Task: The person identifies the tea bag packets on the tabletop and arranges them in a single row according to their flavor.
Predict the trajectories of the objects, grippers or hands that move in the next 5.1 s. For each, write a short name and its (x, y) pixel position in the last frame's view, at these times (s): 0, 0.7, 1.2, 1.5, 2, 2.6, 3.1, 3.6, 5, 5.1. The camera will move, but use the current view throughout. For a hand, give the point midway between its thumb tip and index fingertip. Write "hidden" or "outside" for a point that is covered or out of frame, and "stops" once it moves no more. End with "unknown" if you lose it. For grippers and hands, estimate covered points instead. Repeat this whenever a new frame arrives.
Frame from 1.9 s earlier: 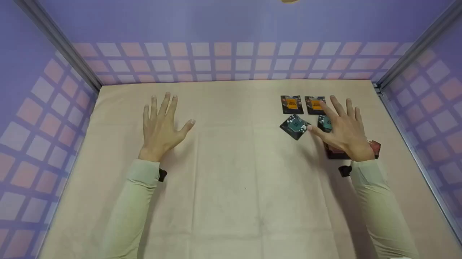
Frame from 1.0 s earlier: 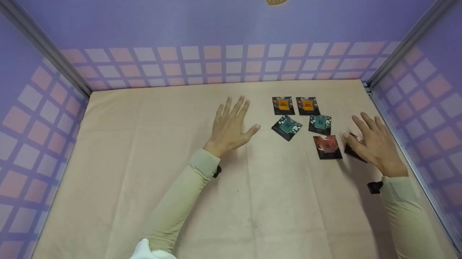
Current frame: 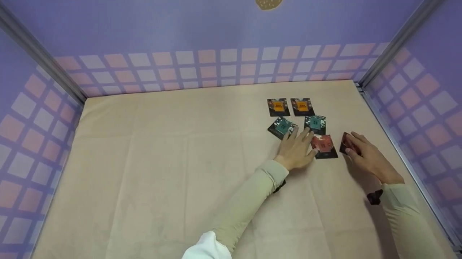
red tea bag packet: (324, 147) (323, 147) (323, 148) (320, 152) (310, 156) (289, 160) (265, 161) (238, 162) (173, 169) (170, 170)
left hand: (312, 137) (329, 145) (327, 151) (324, 154) (313, 157) (293, 160) (269, 161) (243, 162) (178, 167) (176, 167)

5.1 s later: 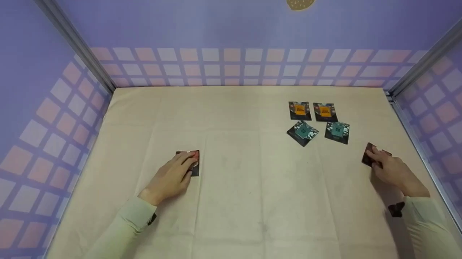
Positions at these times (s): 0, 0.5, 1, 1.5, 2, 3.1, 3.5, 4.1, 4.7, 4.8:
red tea bag packet: (377, 157) (369, 159) (352, 162) (331, 162) (308, 161) (252, 161) (231, 161) (213, 163) stops
right hand: (368, 155) (360, 157) (343, 160) (323, 162) (299, 161) (245, 162) (225, 163) (205, 165) stops

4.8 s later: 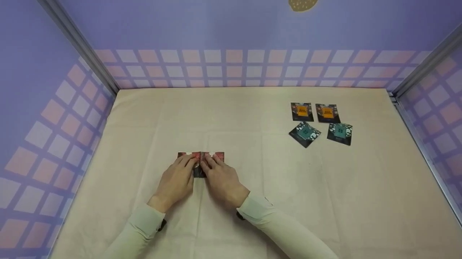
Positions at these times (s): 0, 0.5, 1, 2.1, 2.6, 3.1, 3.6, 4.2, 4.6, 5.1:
teal tea bag packet: (305, 135) (305, 135) (305, 135) (304, 134) (302, 136) (296, 141) (286, 146) (268, 159) (257, 162) (243, 164)
right hand: (205, 167) (211, 162) (242, 140) (297, 131) (295, 133) (289, 139) (279, 146) (261, 159) (250, 163) (238, 167)

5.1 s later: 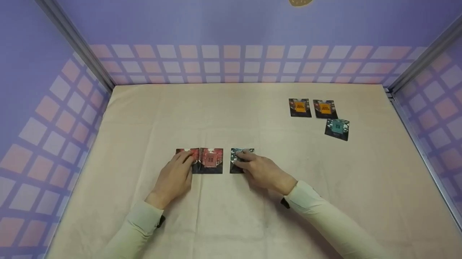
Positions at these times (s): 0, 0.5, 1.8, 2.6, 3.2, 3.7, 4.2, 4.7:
right hand: (237, 163) (232, 163) (247, 149) (307, 127) (329, 124) (329, 125) (328, 128) (323, 131)

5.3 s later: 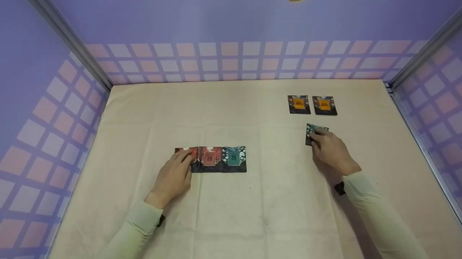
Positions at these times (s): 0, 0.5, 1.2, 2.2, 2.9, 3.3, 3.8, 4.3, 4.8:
teal tea bag packet: (317, 136) (301, 144) (280, 153) (261, 159) stops
right hand: (309, 134) (293, 143) (270, 152) (251, 159) (248, 160) (248, 159) (257, 142) (272, 120) (280, 109)

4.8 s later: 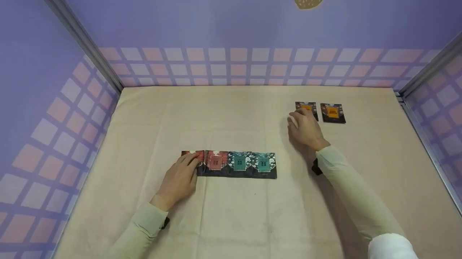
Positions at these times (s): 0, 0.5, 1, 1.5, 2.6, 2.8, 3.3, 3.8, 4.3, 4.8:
orange tea bag packet: (306, 111) (306, 111) (306, 111) (306, 112) (306, 127) (306, 130) (303, 142) (300, 152) (295, 159) (289, 165)
right hand: (287, 115) (296, 108) (297, 107) (297, 110) (297, 124) (296, 128) (292, 141) (289, 151) (284, 157) (277, 163)

